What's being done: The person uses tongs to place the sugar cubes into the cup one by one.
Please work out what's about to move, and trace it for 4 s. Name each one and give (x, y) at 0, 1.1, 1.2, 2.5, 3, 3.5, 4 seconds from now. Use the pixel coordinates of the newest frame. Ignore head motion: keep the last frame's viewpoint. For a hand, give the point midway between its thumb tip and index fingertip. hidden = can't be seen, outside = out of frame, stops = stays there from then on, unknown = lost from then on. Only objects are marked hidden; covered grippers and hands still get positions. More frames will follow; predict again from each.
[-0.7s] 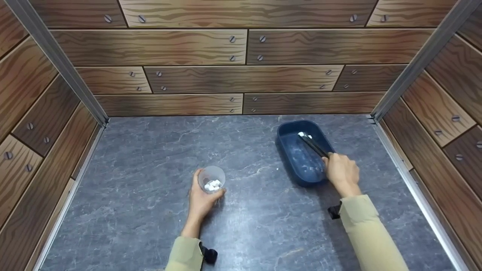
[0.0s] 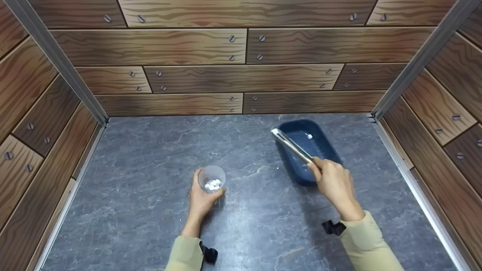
metal tongs: (294, 148) (242, 179) (244, 179) (295, 159) (312, 154) (317, 150) (321, 149)
white sugar cube: (275, 132) (212, 178) hidden hidden hidden hidden hidden
right hand: (314, 167) (267, 192) (268, 191) (313, 171) (329, 165) (334, 163) (336, 164)

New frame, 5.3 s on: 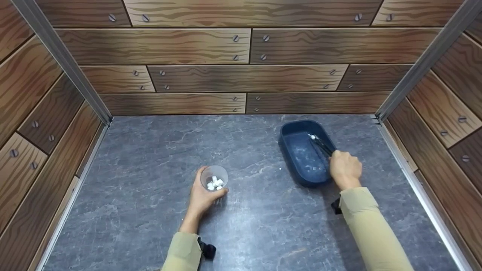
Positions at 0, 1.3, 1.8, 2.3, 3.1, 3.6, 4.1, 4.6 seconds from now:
metal tongs: (323, 147) (319, 147) (315, 151) (303, 157) (253, 180) (249, 183) (270, 176) (274, 186)
white sugar cube: (313, 137) (307, 135) (301, 137) (286, 140) (228, 168) hidden hidden hidden
right hand: (337, 162) (335, 163) (331, 166) (320, 172) (278, 193) (273, 196) (291, 191) (295, 197)

